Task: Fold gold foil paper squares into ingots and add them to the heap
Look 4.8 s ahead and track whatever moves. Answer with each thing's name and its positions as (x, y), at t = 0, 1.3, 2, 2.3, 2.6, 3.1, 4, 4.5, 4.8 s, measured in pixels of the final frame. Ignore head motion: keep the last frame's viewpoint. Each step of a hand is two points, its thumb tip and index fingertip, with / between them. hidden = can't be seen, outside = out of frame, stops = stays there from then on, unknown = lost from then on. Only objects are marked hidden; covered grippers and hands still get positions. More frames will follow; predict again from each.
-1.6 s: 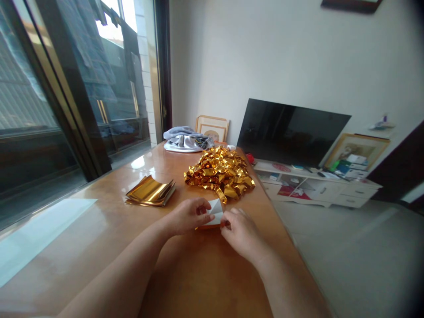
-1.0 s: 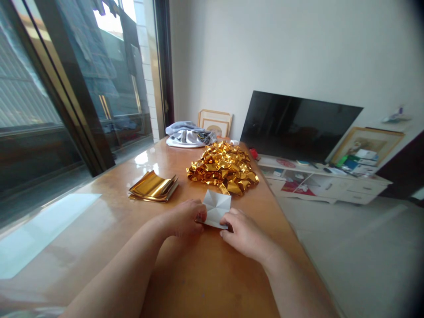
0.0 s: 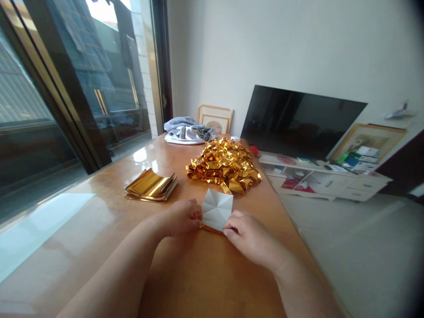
gold foil paper square with white back: (217, 210) (219, 214) (229, 191) (222, 191) (221, 195) (222, 191) (220, 208) stops
left hand: (199, 224)/(200, 225) (195, 224)/(201, 223) (214, 198)/(213, 202) (212, 194)/(205, 202) (209, 196)/(203, 203) (217, 201)/(216, 202) (215, 224)/(216, 226) (206, 221)/(210, 224) (207, 218)/(207, 219)
right hand: (227, 231)/(226, 238) (229, 207)/(233, 198) (239, 196)/(243, 195) (234, 201)/(237, 198) (246, 195)/(250, 189) (245, 191)/(230, 190) (225, 227)/(222, 230) (226, 222)/(230, 231) (227, 222)/(230, 227)

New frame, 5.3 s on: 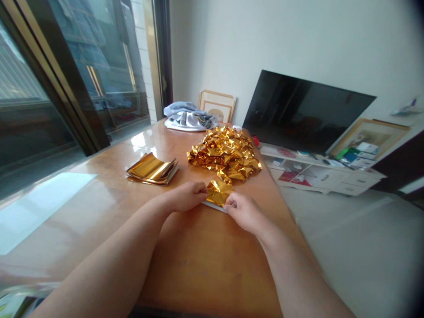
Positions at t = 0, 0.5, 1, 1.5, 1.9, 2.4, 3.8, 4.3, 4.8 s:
left hand: (207, 197)/(206, 199) (205, 201)/(206, 201) (206, 196)/(206, 199) (200, 201)/(205, 202) (207, 201)/(212, 205) (205, 203)/(211, 207) (204, 203)/(214, 207) (204, 206)/(208, 211) (207, 206)/(210, 209)
right hand: (227, 207)/(229, 210) (227, 207)/(230, 210) (228, 207)/(229, 210) (229, 206)/(230, 211) (231, 205)/(232, 213) (230, 213)/(232, 217) (238, 201)/(234, 202) (228, 197)/(220, 188) (234, 201)/(234, 204)

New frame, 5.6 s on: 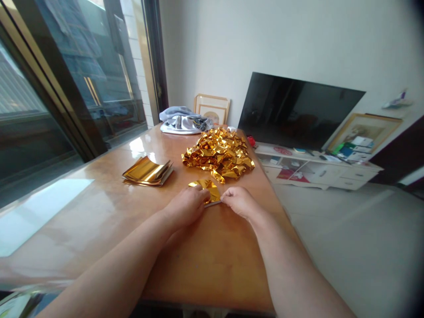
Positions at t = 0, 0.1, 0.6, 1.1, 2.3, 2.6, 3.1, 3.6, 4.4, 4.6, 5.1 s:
left hand: (204, 203)/(210, 204) (206, 203)/(213, 203) (209, 206)/(216, 207) (208, 207)/(216, 206) (212, 207)/(218, 205) (210, 208)/(217, 205) (203, 205)/(216, 204) (192, 205)/(200, 207) (194, 206)/(201, 207) stops
right hand: (222, 200)/(224, 204) (222, 199)/(223, 203) (222, 201)/(224, 204) (224, 201)/(225, 205) (226, 213)/(219, 205) (229, 202)/(225, 205) (220, 200)/(218, 198) (215, 203)/(216, 200) (196, 210)/(211, 198) (202, 207)/(212, 198) (219, 203)/(225, 195)

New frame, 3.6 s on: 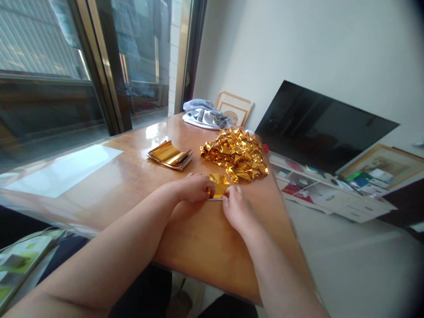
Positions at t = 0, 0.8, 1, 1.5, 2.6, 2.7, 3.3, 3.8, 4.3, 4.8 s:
gold foil paper square with white back: (218, 186) (217, 186) (218, 186) (219, 186) (218, 188) (218, 188) (231, 174) (220, 166) (220, 184) (221, 183)
left hand: (206, 195)/(212, 198) (207, 196)/(212, 198) (210, 199)/(211, 198) (207, 197)/(211, 198) (206, 197)/(210, 198) (207, 197)/(209, 196) (223, 172)/(215, 180) (215, 175)/(215, 172) (216, 192)/(218, 194) (217, 194)/(219, 198)
right hand: (226, 198)/(227, 195) (209, 200)/(223, 192) (214, 199)/(224, 192) (229, 199)/(235, 192) (232, 195)/(234, 198) (233, 195)/(233, 198) (243, 180)/(244, 184) (233, 182)/(233, 189) (239, 183)/(237, 181) (226, 201)/(223, 198)

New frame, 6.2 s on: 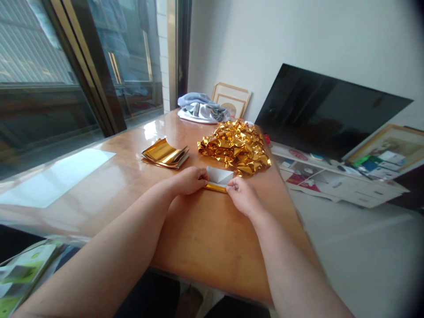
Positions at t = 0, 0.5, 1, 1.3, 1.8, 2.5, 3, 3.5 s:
left hand: (207, 184)/(207, 185) (211, 177)/(207, 185) (208, 185)/(206, 186) (208, 184)/(207, 186) (208, 185)/(206, 186) (206, 186)/(205, 187) (206, 187)/(205, 186) (213, 191)/(216, 195)

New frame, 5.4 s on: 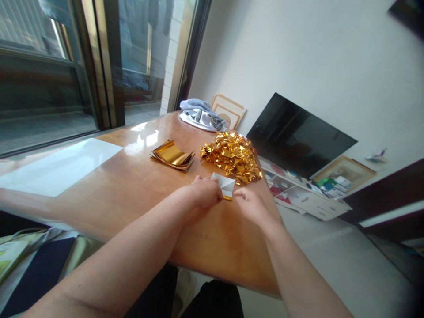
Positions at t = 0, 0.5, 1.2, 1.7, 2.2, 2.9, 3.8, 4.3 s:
left hand: (220, 201)/(219, 204) (210, 193)/(212, 195) (207, 190)/(208, 191) (210, 191)/(212, 188) (217, 191)/(212, 190) (212, 191)/(209, 190) (213, 184)/(211, 181) (213, 189)/(215, 187)
right hand: (238, 198)/(235, 200) (216, 193)/(219, 194) (208, 193)/(210, 189) (209, 193)/(211, 188) (217, 196)/(217, 190) (232, 202)/(238, 202) (231, 189)/(230, 186) (230, 183)/(227, 191)

